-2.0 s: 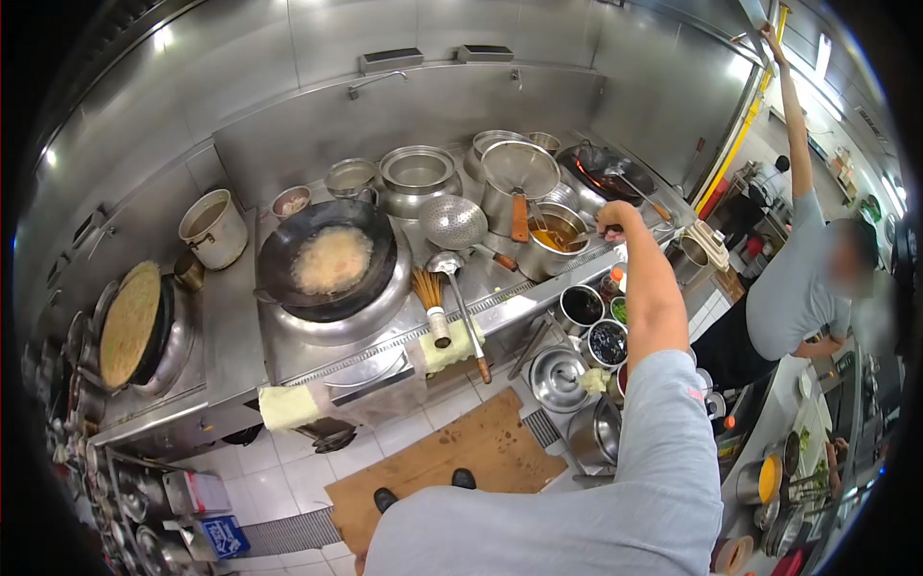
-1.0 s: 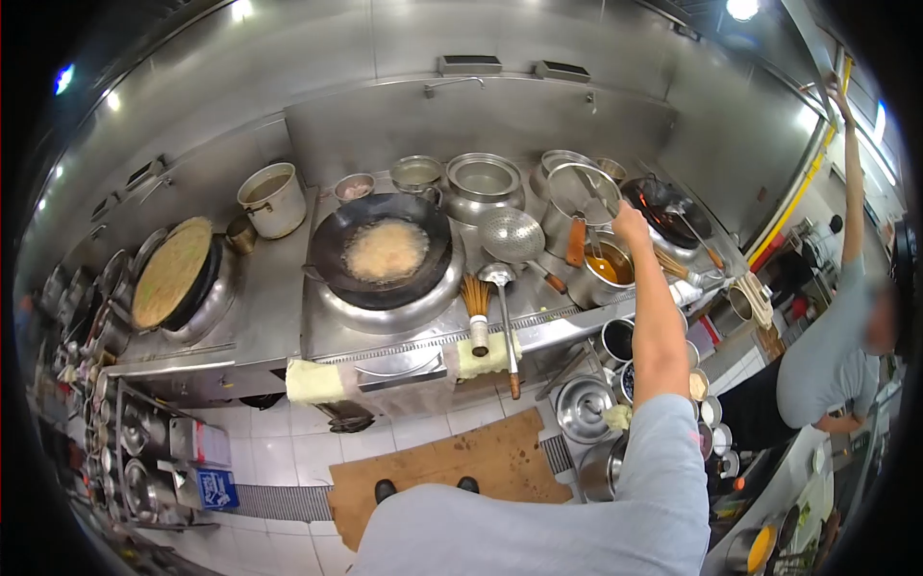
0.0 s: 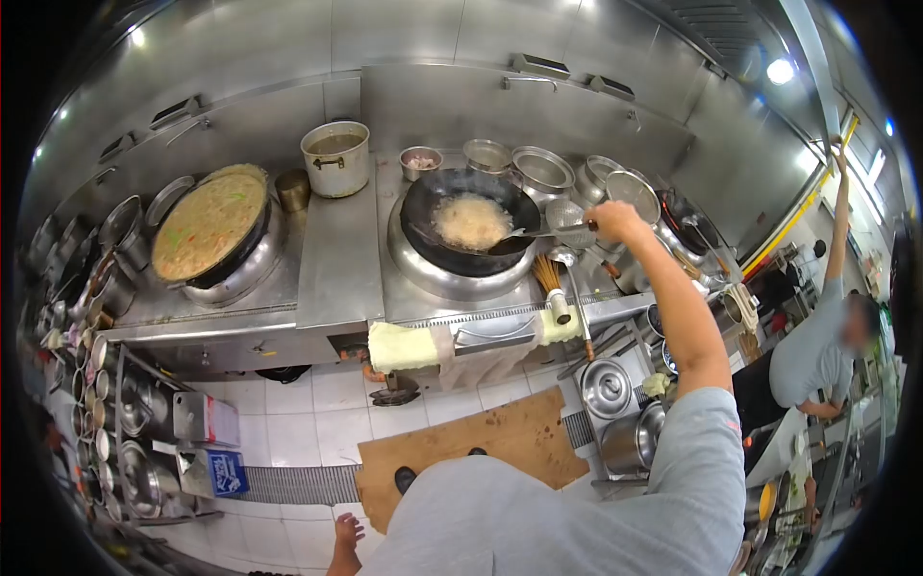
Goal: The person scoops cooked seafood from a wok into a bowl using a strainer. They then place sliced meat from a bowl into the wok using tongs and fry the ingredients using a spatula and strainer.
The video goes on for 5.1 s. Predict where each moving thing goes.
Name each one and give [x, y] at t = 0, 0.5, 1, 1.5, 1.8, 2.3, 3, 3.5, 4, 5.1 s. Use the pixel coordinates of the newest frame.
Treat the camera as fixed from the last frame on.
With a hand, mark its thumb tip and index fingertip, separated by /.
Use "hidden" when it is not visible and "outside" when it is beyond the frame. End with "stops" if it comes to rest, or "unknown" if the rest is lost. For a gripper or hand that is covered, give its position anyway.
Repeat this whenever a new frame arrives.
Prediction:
long metal wok spatula: [542, 235] [503, 239] [542, 234] [498, 246] [494, 231] [546, 227] [530, 227] [481, 207] [469, 214] [388, 287]
left hand: [354, 514]/[351, 508] [373, 516]/[367, 507] [375, 516]/[372, 508] [365, 511]/[361, 503] [371, 515]/[368, 508] [374, 515]/[370, 509] [389, 523]/[383, 513] [380, 500]/[376, 493] [381, 512]/[379, 507] [375, 552]/[372, 544]
right hand: [601, 226]/[589, 219] [536, 266]/[535, 260] [604, 240]/[593, 226] [547, 263]/[542, 252] [542, 257]/[540, 243] [577, 242]/[575, 241] [574, 240]/[571, 238] [514, 227]/[513, 220] [495, 233]/[495, 226] [400, 357]/[393, 340]

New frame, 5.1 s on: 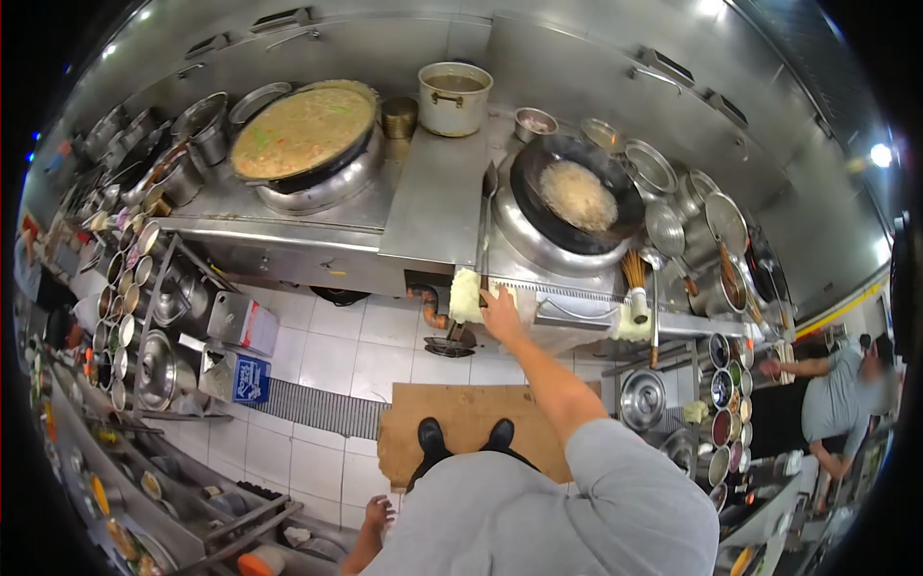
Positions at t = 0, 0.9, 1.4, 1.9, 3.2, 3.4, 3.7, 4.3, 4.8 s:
left hand: [386, 499]/[386, 490] [472, 442]/[474, 438] [519, 472]/[521, 467] [522, 480]/[525, 475] [427, 529]/[423, 527] [425, 530]/[422, 528] [429, 532]/[427, 529] [444, 522]/[442, 519] [436, 511]/[433, 508]
right hand: [486, 311]/[484, 291] [671, 555]/[685, 551] [662, 571]/[672, 569] outside outside outside outside outside outside

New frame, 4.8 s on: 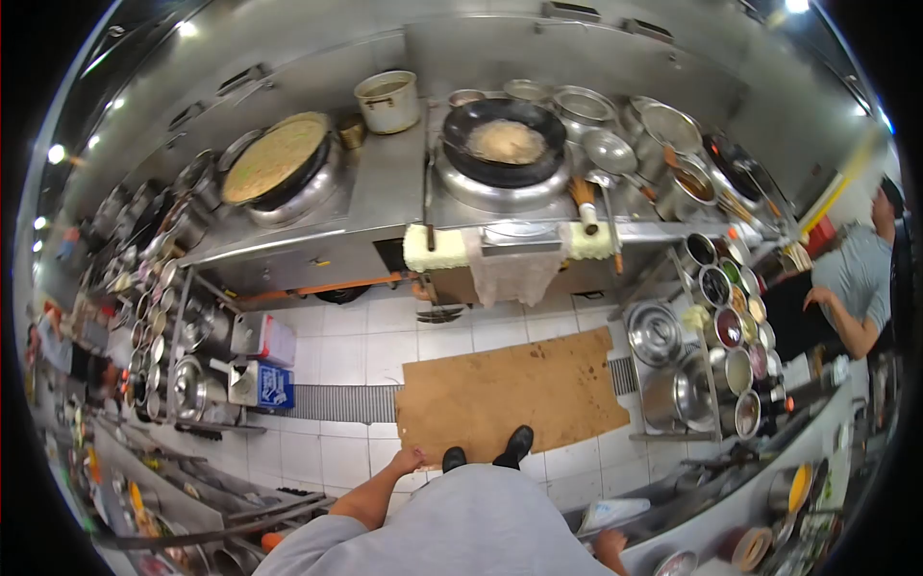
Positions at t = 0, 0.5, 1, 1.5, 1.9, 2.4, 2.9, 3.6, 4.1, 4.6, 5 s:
left hand: [425, 453]/[424, 452] [426, 453]/[424, 453] [421, 432]/[421, 429] [386, 445]/[387, 443] [433, 415]/[445, 417] [434, 421]/[442, 426] [413, 412]/[417, 416] [384, 422]/[386, 424] [394, 426]/[398, 425] [392, 425]/[393, 426] [416, 404]/[416, 405]
right hand: [601, 531]/[605, 529] [592, 447]/[593, 450] [538, 413]/[534, 409] [531, 420]/[531, 414] [502, 439]/[502, 430] [508, 439]/[511, 429] [515, 440]/[513, 431] [513, 446]/[514, 439] [510, 441]/[513, 431] [535, 434]/[540, 427] [558, 394]/[555, 390]

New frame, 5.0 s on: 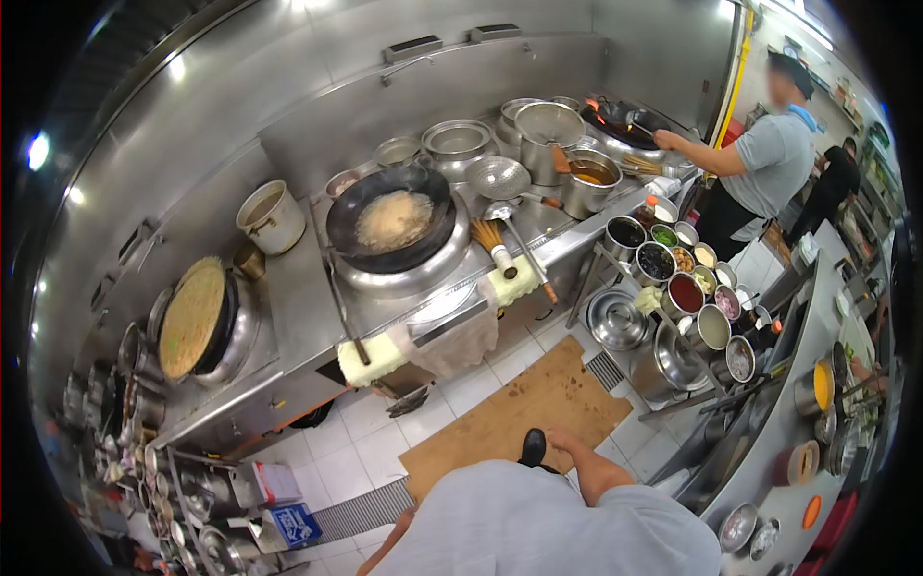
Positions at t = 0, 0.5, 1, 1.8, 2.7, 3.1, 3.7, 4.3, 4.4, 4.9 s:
long metal wok spatula: [340, 310] [340, 310] [340, 310] [340, 310] [340, 310] [340, 310] [339, 303] [304, 262] [304, 225] [440, 192]
mesh strainer with wooden handle: [552, 134] [552, 134] [552, 134] [529, 104] [472, 73] [402, 197] [254, 376] [204, 327] [205, 297] [343, 193]
left hand: [424, 504]/[425, 505] [447, 446]/[447, 443] [455, 426]/[456, 426] [509, 436]/[507, 436] [486, 461]/[484, 460] [442, 334]/[434, 319] [323, 408]/[317, 410] [261, 389]/[256, 386] [254, 366]/[249, 363] [320, 258]/[316, 248]
right hand: [549, 435]/[545, 430] [585, 379]/[581, 376] [589, 268]/[587, 264] [547, 137]/[548, 132] [532, 136]/[530, 118] [466, 271]/[459, 266] [359, 354]/[361, 338] [293, 294]/[296, 294] [293, 272]/[293, 271] [449, 203]/[452, 197]

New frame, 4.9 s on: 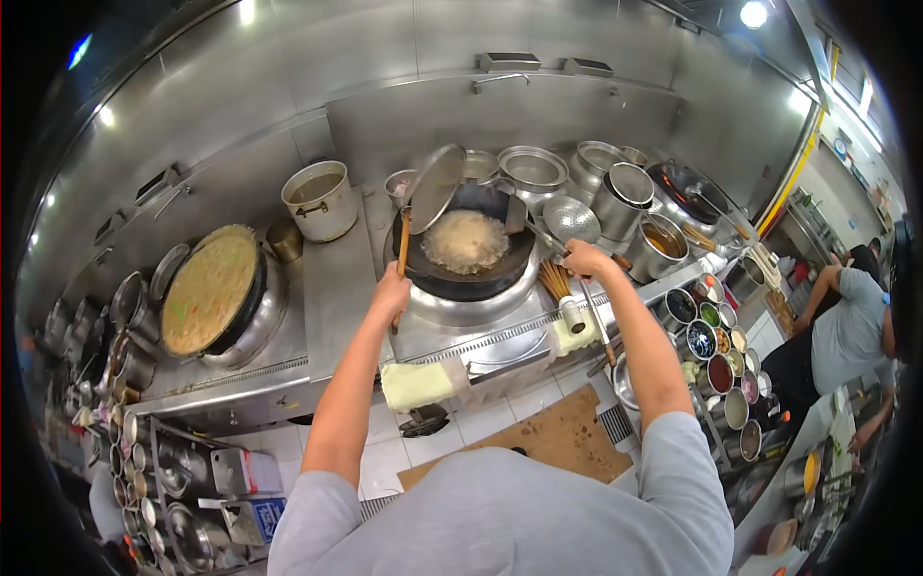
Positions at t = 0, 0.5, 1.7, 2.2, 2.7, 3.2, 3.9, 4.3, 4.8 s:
long metal wok spatula: [541, 235] [508, 246] [490, 265] [503, 250] [541, 268] [510, 269] [498, 255] [492, 271] [520, 255]
mesh strainer with wooden handle: [425, 202] [437, 218] [437, 243] [425, 212] [456, 230] [451, 253] [447, 235] [448, 241] [440, 219]
left hand: [405, 278]/[400, 264] [442, 273]/[438, 268] [445, 294]/[440, 291] [420, 294]/[413, 275] [444, 312]/[441, 295] [459, 299]/[457, 299] [456, 291]/[447, 285] [449, 293]/[442, 289] [433, 299]/[427, 285]
right hand: [566, 258]/[567, 250] [534, 267]/[534, 264] [513, 321]/[519, 298] [536, 296]/[536, 285] [569, 287]/[567, 283] [541, 324]/[542, 298] [512, 322]/[522, 296] [517, 330]/[523, 303] [544, 304]/[547, 281]

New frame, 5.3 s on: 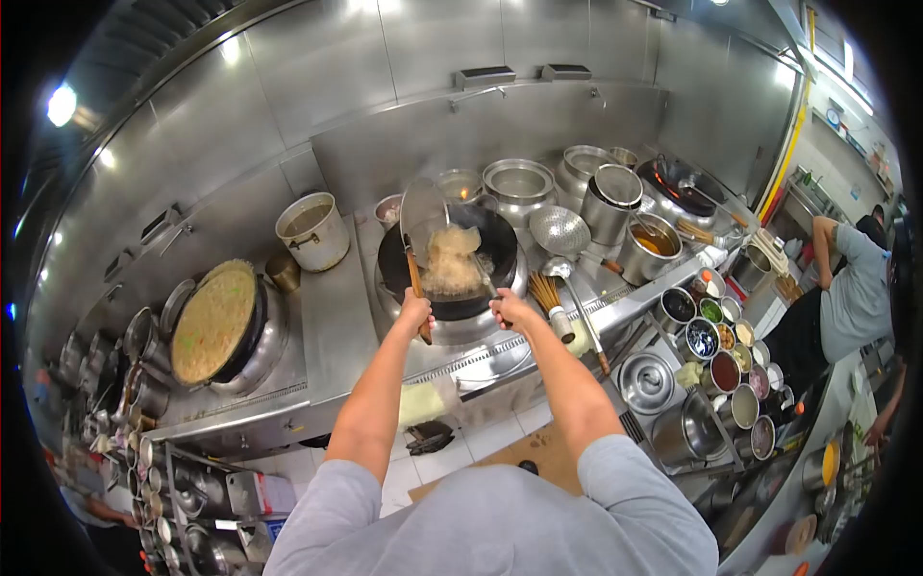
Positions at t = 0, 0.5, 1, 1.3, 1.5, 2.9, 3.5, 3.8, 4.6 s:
long metal wok spatula: [486, 281] [490, 238] [476, 273] [492, 281] [503, 276] [480, 279] [513, 283] [516, 272] [494, 265]
mesh strainer with wooden handle: [418, 235] [422, 258] [419, 261] [402, 241] [404, 234] [417, 252] [415, 248] [414, 238] [424, 203]
left hand: [426, 299]/[421, 291] [425, 309]/[422, 307] [423, 316]/[417, 311] [403, 320]/[397, 304] [397, 318]/[392, 298] [416, 319]/[411, 310] [400, 335]/[397, 317] [410, 321]/[404, 303] [411, 289]/[402, 268]
right hand: [492, 302]/[497, 288] [506, 299]/[512, 273] [508, 321]/[507, 295] [535, 319]/[525, 299] [535, 311]/[531, 291] [517, 328]/[513, 303] [559, 311]/[548, 292] [568, 309]/[557, 283] [524, 302]/[523, 283]

